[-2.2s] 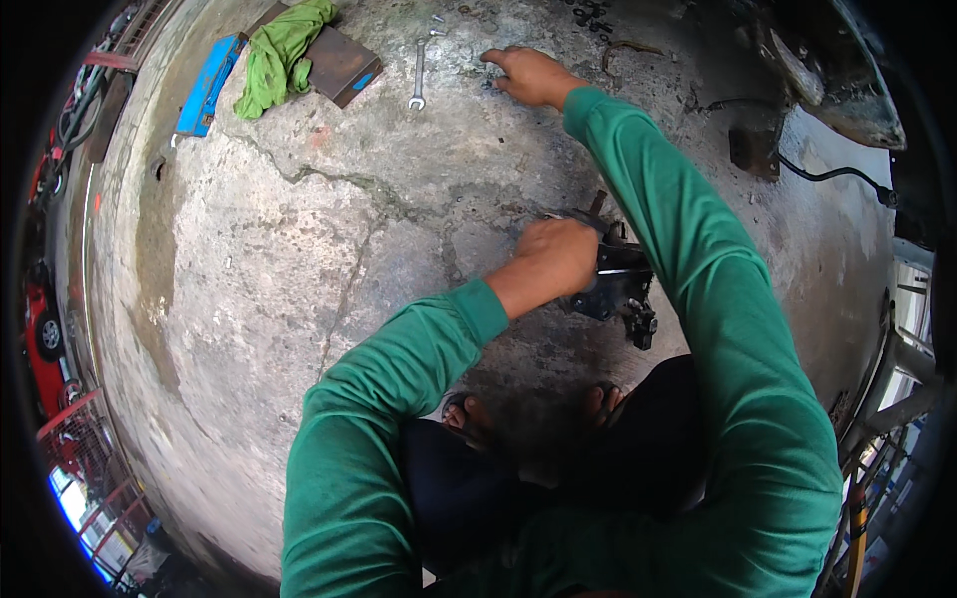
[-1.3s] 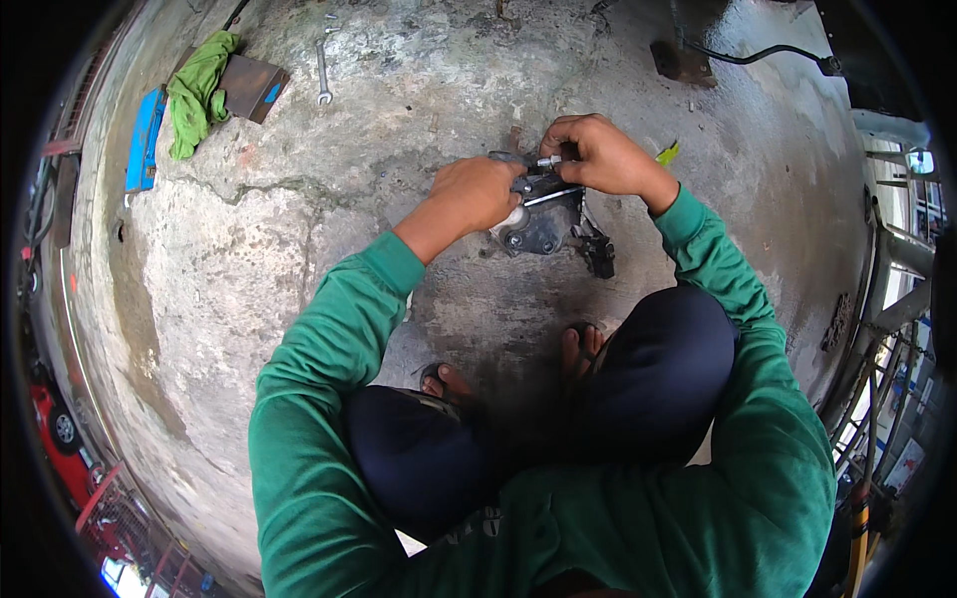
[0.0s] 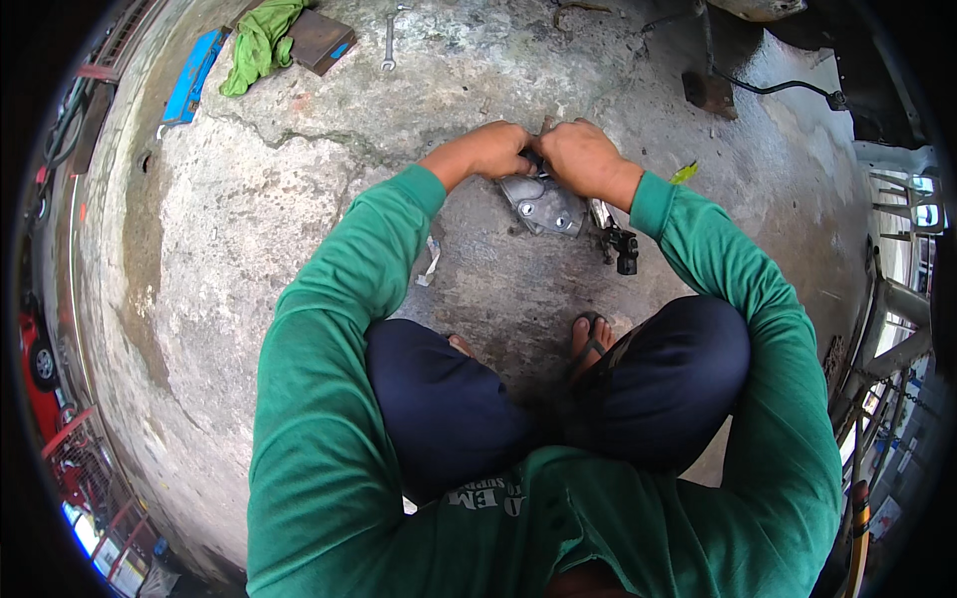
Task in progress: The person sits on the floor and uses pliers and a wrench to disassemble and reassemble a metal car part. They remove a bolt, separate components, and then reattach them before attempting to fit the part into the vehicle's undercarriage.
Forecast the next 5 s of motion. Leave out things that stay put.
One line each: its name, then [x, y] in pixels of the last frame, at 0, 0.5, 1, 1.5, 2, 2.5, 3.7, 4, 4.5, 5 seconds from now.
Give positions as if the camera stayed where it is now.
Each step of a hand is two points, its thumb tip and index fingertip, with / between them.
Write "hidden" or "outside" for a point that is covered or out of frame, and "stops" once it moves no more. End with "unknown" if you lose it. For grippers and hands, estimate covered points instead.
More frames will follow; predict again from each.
metal steering gear bracket assembly: [544, 197] [548, 198] [545, 198] [545, 197] [546, 196] [546, 195] [565, 177] [565, 181] [565, 182] [567, 174]
left hand: [531, 174]/[527, 159] [530, 173]/[534, 153] [528, 173]/[533, 155] [526, 171]/[532, 152] [533, 172]/[534, 152] [531, 174]/[528, 153] [549, 185]/[530, 166] [545, 187]/[537, 178] [548, 189]/[537, 175] [540, 181]/[524, 156]
right hand: [551, 161]/[551, 158] [558, 163]/[561, 163] [550, 159]/[554, 155] [555, 165]/[559, 162] [556, 166]/[559, 163] [551, 162]/[548, 150] [531, 116]/[519, 108] [420, 21]/[404, 8] [421, 16]/[419, 16] [649, 163]/[648, 155]

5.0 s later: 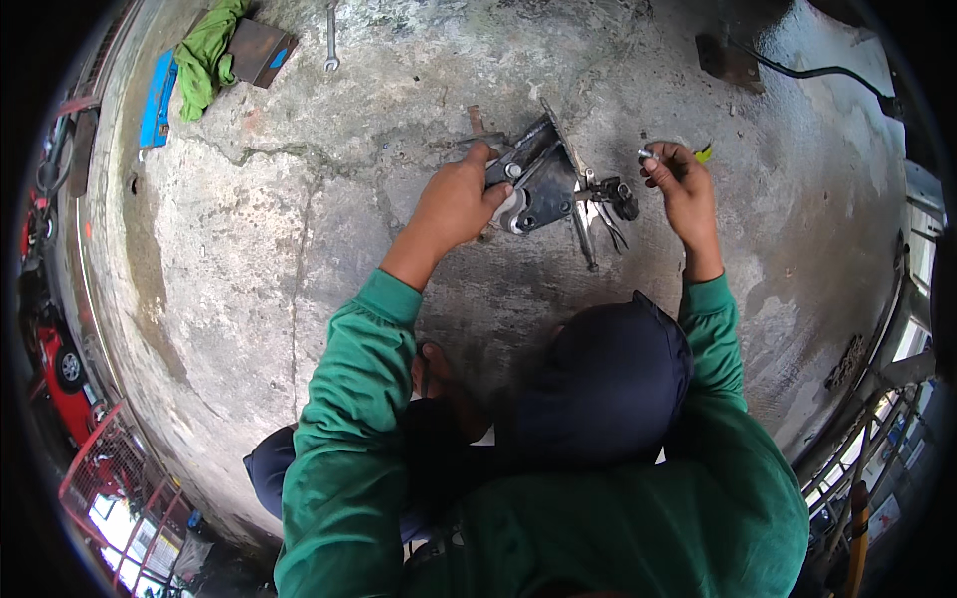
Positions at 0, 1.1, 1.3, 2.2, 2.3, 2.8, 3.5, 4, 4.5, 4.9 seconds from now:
metal steering gear bracket assembly: [535, 176] [462, 186] [453, 194] [458, 189] [459, 190] [457, 192] [455, 196] [464, 176] stops
short silver bolt: [513, 170] [443, 221] [436, 231] [440, 226] [443, 226] [441, 229] [438, 232] [439, 201] stops
short silver bolt: [644, 154] [530, 61] [525, 69] [539, 67] [539, 67] [538, 66] [519, 133] [514, 130] [516, 137] [513, 172]
left hand: [502, 189]/[484, 158] [455, 229]/[427, 218] [451, 229]/[420, 218] [456, 228]/[425, 220] [457, 228]/[424, 219] [457, 229]/[425, 221] [455, 233]/[424, 225] [449, 208]/[418, 201] [453, 212]/[421, 197] [455, 214]/[422, 199]
right hand: [641, 158]/[642, 147] [531, 70]/[541, 57] [523, 71]/[533, 61] [538, 75]/[543, 66] [539, 75]/[543, 67] [539, 74]/[542, 65] [521, 138]/[533, 123] [516, 131]/[520, 128] [520, 141]/[524, 134] [517, 179]/[514, 164]

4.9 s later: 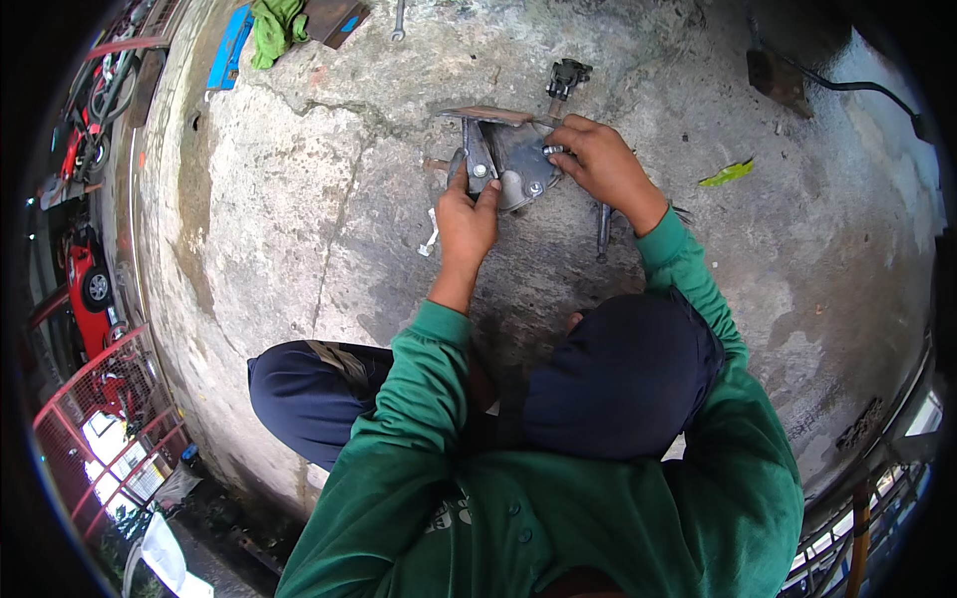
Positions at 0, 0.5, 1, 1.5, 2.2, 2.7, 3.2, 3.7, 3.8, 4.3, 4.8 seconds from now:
left hand: [494, 182]/[466, 165] [498, 179]/[468, 162] [498, 179]/[467, 162] [499, 179]/[470, 163] [489, 178]/[474, 187] [490, 178]/[499, 197] stops
right hand: [555, 156]/[554, 142] [553, 150]/[561, 143] [553, 151]/[562, 140] [554, 147]/[561, 140] [557, 146]/[562, 143] [540, 143]/[559, 139] [535, 144]/[562, 144] [541, 146]/[563, 149] stops

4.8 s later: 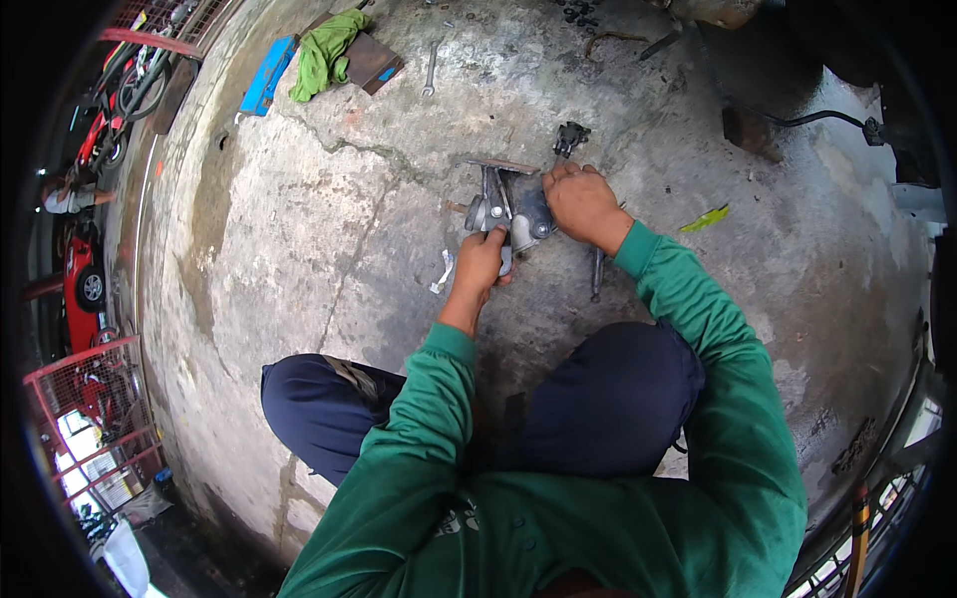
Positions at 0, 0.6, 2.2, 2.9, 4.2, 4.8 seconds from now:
metal steering gear bracket assembly: [514, 202] [518, 205] [500, 204] stops
right hand: [548, 198]/[557, 189] [546, 200]/[567, 199] [512, 213]/[512, 207] stops

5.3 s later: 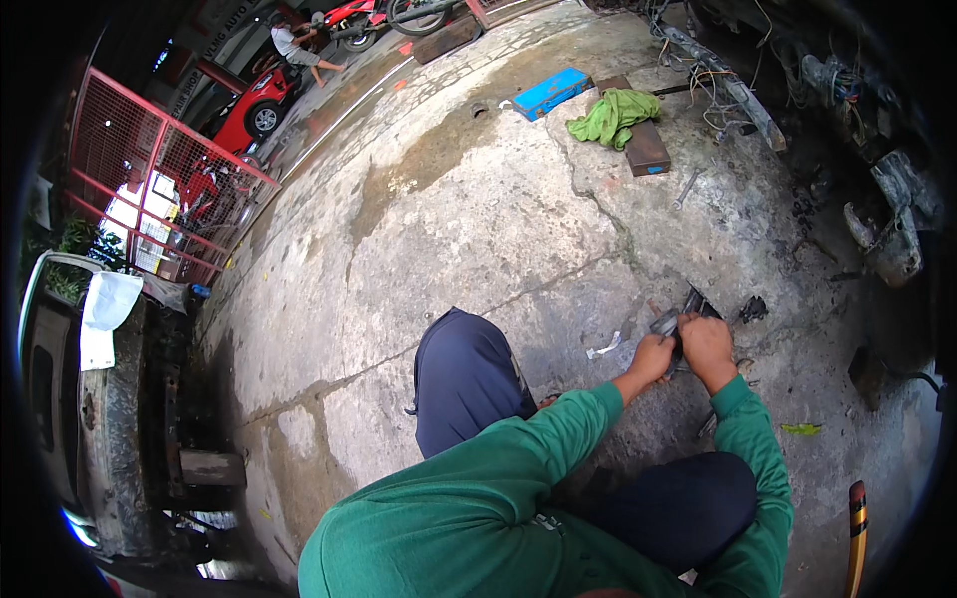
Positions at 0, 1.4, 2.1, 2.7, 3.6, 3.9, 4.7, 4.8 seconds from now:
metal steering gear bracket assembly: [680, 318] [674, 330] [695, 341] [694, 333] stops
silver combination wrench: [686, 188] [686, 188] [699, 260] [704, 338] [686, 367] [679, 366] [665, 286] [660, 290]
short silver bolt: hidden hidden [683, 347] [679, 333] stops
left hand: [673, 338]/[676, 354] [674, 346]/[676, 363] [678, 354]/[675, 375] [668, 337]/[678, 358] [664, 323]/[667, 350] [657, 319]/[666, 343] [683, 343]/[686, 355] [681, 344]/[684, 356]
right hand: [688, 329]/[690, 328] [675, 318]/[681, 313] [688, 203]/[690, 202] [714, 363]/[713, 360] [681, 374]/[672, 380] [675, 372]/[663, 378] [676, 269]/[676, 267] [672, 260]/[672, 259]

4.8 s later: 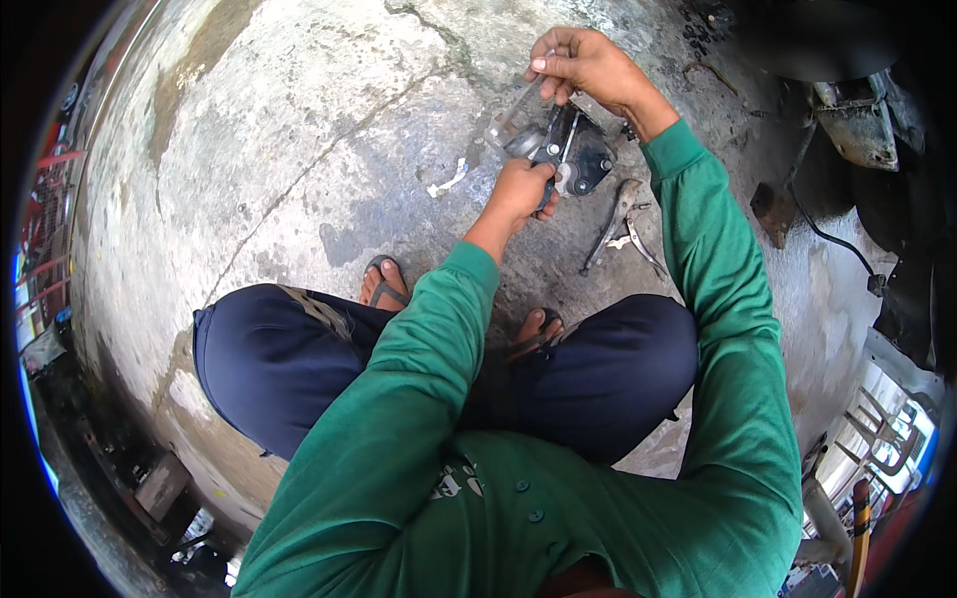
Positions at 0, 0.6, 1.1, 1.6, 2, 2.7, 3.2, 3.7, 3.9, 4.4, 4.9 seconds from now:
metal steering gear bracket assembly: [568, 151] [562, 158] [573, 139] [574, 143] [574, 141] [573, 121] [571, 121] [554, 157] [560, 173] [578, 139] [577, 134]
silver combination wrench: [520, 100] [490, 97] [483, 112] [477, 125] [474, 126] [481, 117] [486, 111] [505, 94] [498, 102] [480, 126] [502, 94]
right hand: [532, 62]/[532, 62] [496, 103]/[488, 90] [469, 138]/[464, 127] [477, 136]/[476, 124] [484, 133]/[480, 120] [501, 126]/[494, 110] [477, 127]/[488, 118] [491, 93]/[510, 94] [482, 121]/[497, 116] [467, 133]/[487, 128] [479, 92]/[499, 103]

